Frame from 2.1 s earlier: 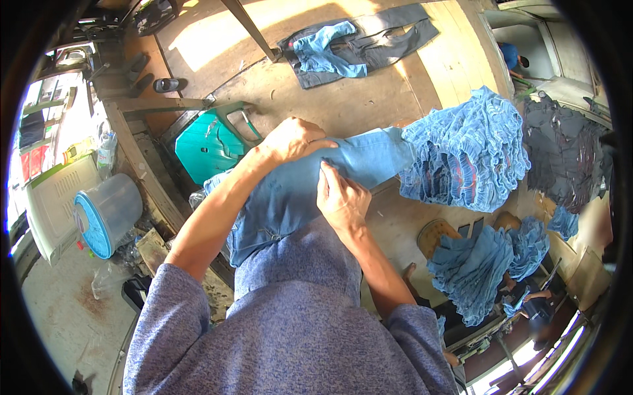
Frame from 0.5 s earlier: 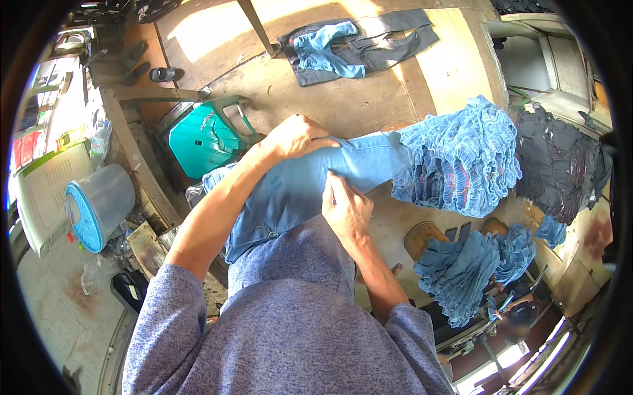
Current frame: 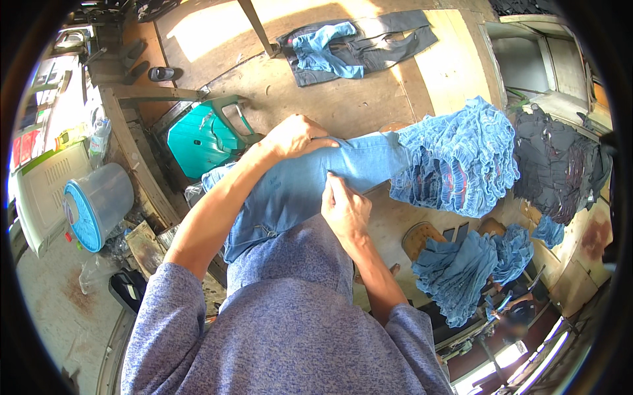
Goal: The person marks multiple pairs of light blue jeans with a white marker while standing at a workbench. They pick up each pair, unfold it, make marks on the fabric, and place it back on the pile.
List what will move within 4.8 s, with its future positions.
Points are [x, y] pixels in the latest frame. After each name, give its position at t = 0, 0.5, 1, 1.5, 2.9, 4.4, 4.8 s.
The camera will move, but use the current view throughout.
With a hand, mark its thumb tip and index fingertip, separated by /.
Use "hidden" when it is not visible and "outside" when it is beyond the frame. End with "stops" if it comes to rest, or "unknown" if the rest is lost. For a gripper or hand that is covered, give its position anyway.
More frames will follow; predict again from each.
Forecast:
light blue jeans: [301, 188] [300, 188] [297, 188] [298, 188] [301, 185] [288, 190] [287, 188]
white marker: [330, 184] [331, 186] [325, 179] [325, 179] [397, 171] [338, 224] [302, 206]
left hand: [335, 148]/[319, 142] [335, 148]/[323, 142] [335, 148]/[322, 142] [336, 148]/[323, 142] [271, 150]/[255, 142] [267, 214]/[279, 195] [263, 194]/[274, 191]
right hand: [330, 185]/[330, 178] [331, 187]/[331, 182] [326, 182]/[326, 178] [325, 181]/[325, 177] [393, 179]/[390, 171] [335, 227]/[335, 217] [299, 209]/[303, 203]

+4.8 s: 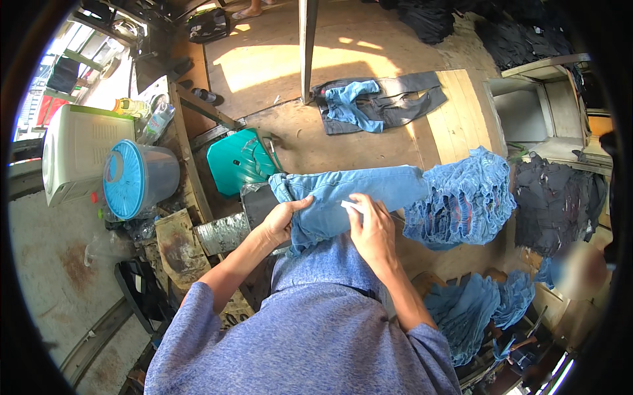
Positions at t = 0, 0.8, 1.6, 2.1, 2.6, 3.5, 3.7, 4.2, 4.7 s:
light blue jeans: [332, 199] [327, 202] [322, 203] [324, 203] [328, 199] [355, 198] stops
white marker: [351, 206] hidden hidden hidden hidden [409, 198] [413, 204] [376, 203] [382, 201]
left hand: [311, 202]/[318, 203] [310, 197]/[312, 192] [311, 198]/[316, 197] [314, 201]/[319, 200] [316, 206]/[315, 198] [343, 207]/[349, 210] [362, 214]/[353, 205] [355, 213]/[341, 201] [343, 212]/[344, 213]
right hand: [349, 208]/[351, 204] [326, 198]/[333, 195] [326, 201]/[332, 195] [334, 198]/[339, 193] [335, 210]/[339, 207] [404, 197]/[408, 196] [407, 201]/[411, 200] [365, 198]/[368, 220] [375, 202]/[376, 215]

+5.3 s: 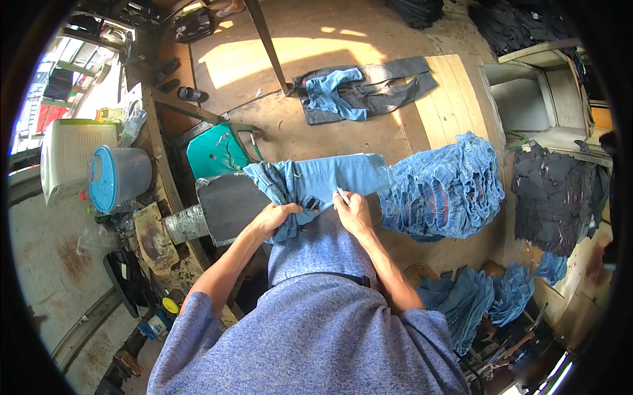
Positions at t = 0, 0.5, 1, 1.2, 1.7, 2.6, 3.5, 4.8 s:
light blue jeans: [311, 185] [312, 183] [311, 183] [310, 183] [306, 183] [305, 184] [305, 184] [370, 161]
white marker: [343, 196] [338, 198] [342, 197] [341, 197] [330, 198] [330, 193] [331, 193] [435, 172]
left hand: [302, 206]/[308, 207] [316, 206]/[314, 202] [311, 208]/[313, 204] [314, 206]/[311, 198] [306, 206]/[304, 199] [301, 204]/[302, 199] [297, 221]/[305, 206] [349, 160]/[352, 155]
right hand: [333, 194]/[337, 208] [329, 195]/[331, 208] [332, 195]/[334, 209] [331, 193]/[333, 208] [314, 206]/[316, 213] [315, 204]/[318, 207] [316, 206]/[323, 199] [416, 167]/[422, 168]

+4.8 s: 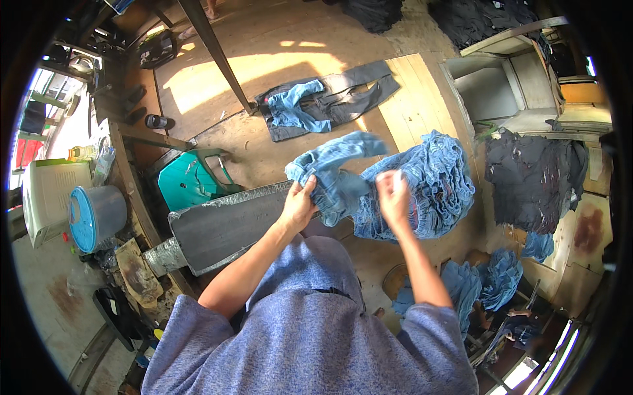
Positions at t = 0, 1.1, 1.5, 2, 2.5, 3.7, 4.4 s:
light blue jeans: [331, 178] [240, 219] [250, 222] [249, 217] stops
white marker: [399, 179] [312, 228] [270, 235] [259, 217] [262, 222] stops
left hand: [311, 179]/[314, 173] [202, 202]/[189, 180] [284, 193]/[254, 193] [278, 175]/[267, 174] [273, 168]/[271, 162] stops
right hand: [378, 177]/[385, 177] [306, 229]/[309, 227] [267, 236]/[265, 226] [259, 217]/[256, 209] [263, 225]/[260, 216] stops

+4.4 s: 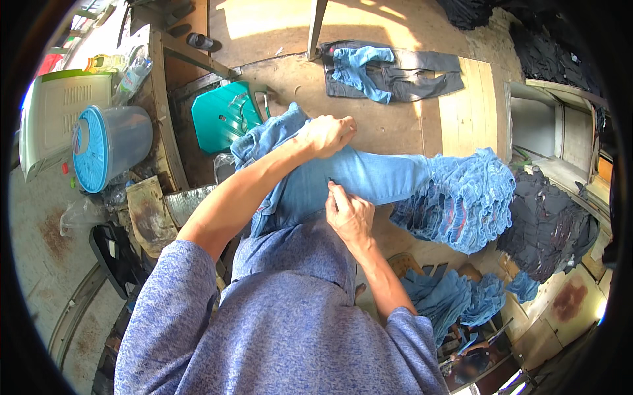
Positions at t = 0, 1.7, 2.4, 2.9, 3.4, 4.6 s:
light blue jeans: [312, 181] [315, 177] [321, 169] stops
white marker: [332, 192] [340, 190] [364, 176] [372, 177] hidden [373, 189]
left hand: [351, 134]/[350, 129] [310, 199]/[306, 192] [330, 198]/[325, 189] [329, 202]/[324, 198] [353, 205]/[346, 192] [343, 200]/[343, 203]
right hand: [332, 195]/[331, 186] [338, 189]/[344, 189] [353, 176]/[361, 173] [357, 177]/[361, 175] [360, 177]/[363, 189] [358, 185]/[364, 193]

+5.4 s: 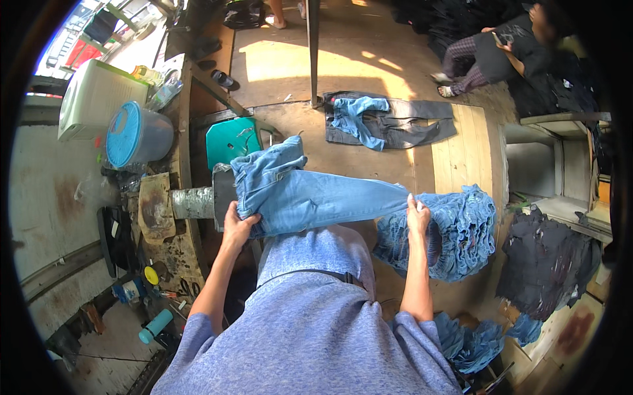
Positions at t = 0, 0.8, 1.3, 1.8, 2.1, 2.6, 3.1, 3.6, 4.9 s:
light blue jeans: [300, 196] [299, 189] [298, 190] [298, 189] [298, 189] [301, 191] [318, 189] [317, 197] [310, 196]
white marker: [418, 205] [336, 201] [338, 199] [335, 197] [342, 194] [340, 193] [335, 199] [366, 193] [400, 210]
left hand: [262, 215]/[248, 207] [308, 210]/[303, 206] [306, 210]/[301, 206] [306, 211]/[301, 207] [306, 210]/[301, 207] [298, 210]/[284, 197] [315, 210]/[317, 207] [299, 226]/[312, 215] [257, 194]/[264, 194]
right hand: [407, 195]/[406, 207] [320, 208]/[319, 206] [320, 206]/[321, 206] [316, 205]/[318, 205] [323, 195]/[324, 202] [320, 196]/[326, 202] [321, 198]/[326, 202] [359, 197]/[366, 193] [397, 197]/[398, 217]

